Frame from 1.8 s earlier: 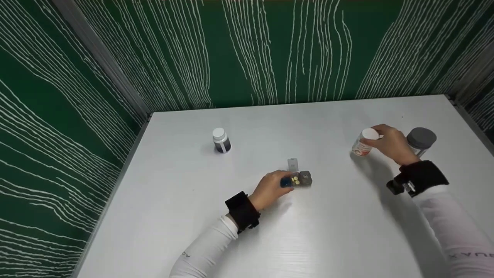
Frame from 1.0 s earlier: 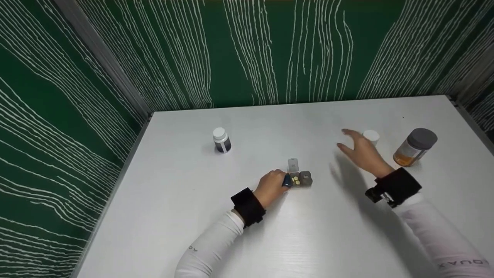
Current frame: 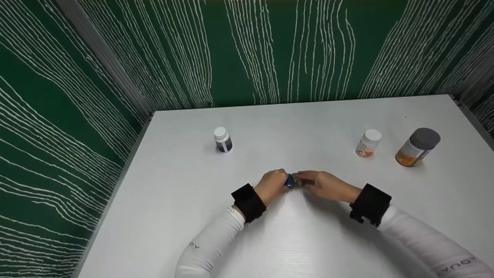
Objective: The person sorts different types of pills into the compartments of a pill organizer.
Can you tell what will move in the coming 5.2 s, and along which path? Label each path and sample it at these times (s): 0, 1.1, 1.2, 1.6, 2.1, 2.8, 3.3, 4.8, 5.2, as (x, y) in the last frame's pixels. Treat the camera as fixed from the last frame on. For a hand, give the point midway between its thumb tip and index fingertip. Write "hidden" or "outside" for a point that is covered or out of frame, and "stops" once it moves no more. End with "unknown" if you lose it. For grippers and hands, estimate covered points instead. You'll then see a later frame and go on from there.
blue and gray pill organizer: (299, 181) (296, 179) (295, 178) (297, 179) (300, 178) (297, 175) (294, 168) stops
white pill bottle with dark label: (223, 142) (223, 142) (223, 142) (223, 142) (223, 142) (223, 139) (224, 141) (302, 192) (300, 189)
white bottle cap: (220, 132) (220, 132) (220, 132) (220, 132) (220, 132) (220, 130) (220, 133) (302, 186) (301, 183)
left hand: (296, 184) (297, 185) (297, 184) (299, 166) (294, 162) (244, 138) (232, 135) (315, 191) (313, 189)
right hand: (310, 180) (306, 184) (306, 184) (306, 184) (307, 183) (310, 178) (341, 174) (321, 174) (306, 182)

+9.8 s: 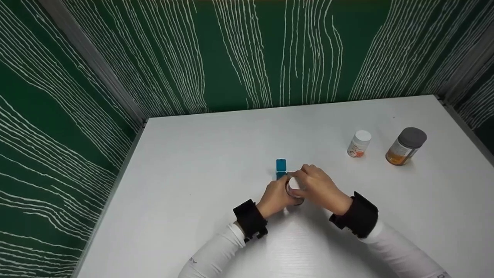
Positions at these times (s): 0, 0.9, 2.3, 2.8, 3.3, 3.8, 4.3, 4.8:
blue and gray pill organizer: (283, 172) (283, 172) (283, 172) (283, 172) (291, 179) (289, 179) (286, 179) (282, 177)
white pill bottle with dark label: (295, 193) (295, 193) (296, 191) (298, 181) (308, 170) (304, 170) (299, 172) (293, 174)
white bottle cap: (295, 184) (295, 184) (342, 175) stops
left hand: (309, 189) (308, 189) (308, 191) (310, 179) (296, 175) (289, 179) (291, 184) (291, 183)
right hand: (301, 182) (302, 183) (351, 172) (310, 182) (315, 170) (313, 170) (311, 170) (306, 168)

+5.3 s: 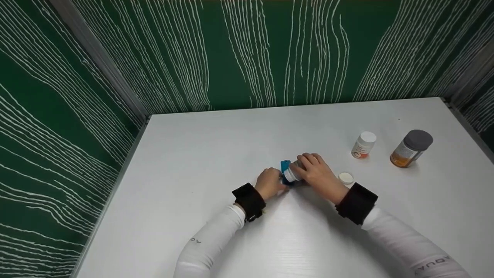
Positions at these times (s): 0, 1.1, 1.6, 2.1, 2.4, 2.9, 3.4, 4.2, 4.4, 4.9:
white pill bottle with dark label: (295, 172) (294, 172) (293, 172) (293, 171) (293, 171) (293, 171) (293, 171) (300, 172) (305, 167) (302, 187)
right hand: (308, 167) (306, 167) (304, 168) (304, 169) (305, 169) (306, 168) (305, 169) (312, 170) (315, 167) (311, 185)

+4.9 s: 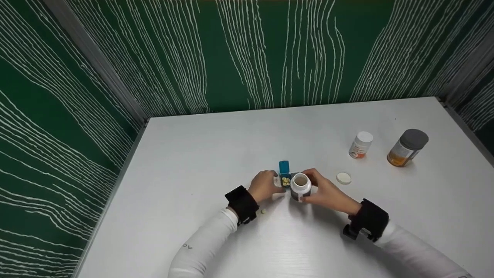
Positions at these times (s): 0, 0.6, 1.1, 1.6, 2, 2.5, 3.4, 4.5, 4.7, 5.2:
white bottle cap: (343, 178) (343, 178) (343, 178) (339, 176) (331, 173) (301, 179) (300, 186) stops
left hand: (291, 182) (292, 189) (307, 189) (313, 190) stops
right hand: (309, 185) (307, 191) (324, 182) (348, 177) (336, 174) (315, 181) (306, 187) stops

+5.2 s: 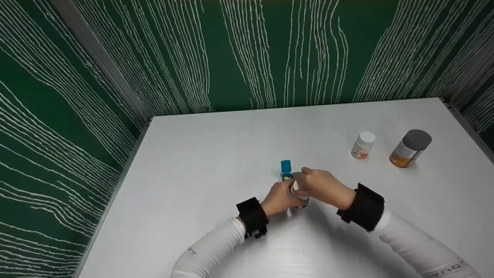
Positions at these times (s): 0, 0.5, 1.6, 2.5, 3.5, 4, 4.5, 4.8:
white pill bottle with dark label: (299, 195) (299, 194) (300, 195) (300, 195) (301, 193) (319, 156) (330, 144) (330, 144)
white bottle cap: (299, 186) (301, 187) (302, 186) (301, 187) (302, 186) (327, 145) (333, 133) (333, 133)
left hand: (315, 191) (316, 190) (315, 189) (315, 190) (316, 191) (302, 187) (294, 188) (291, 189)
right hand: (307, 187) (308, 188) (308, 188) (307, 188) (309, 188) (333, 146) (341, 132) (341, 132)

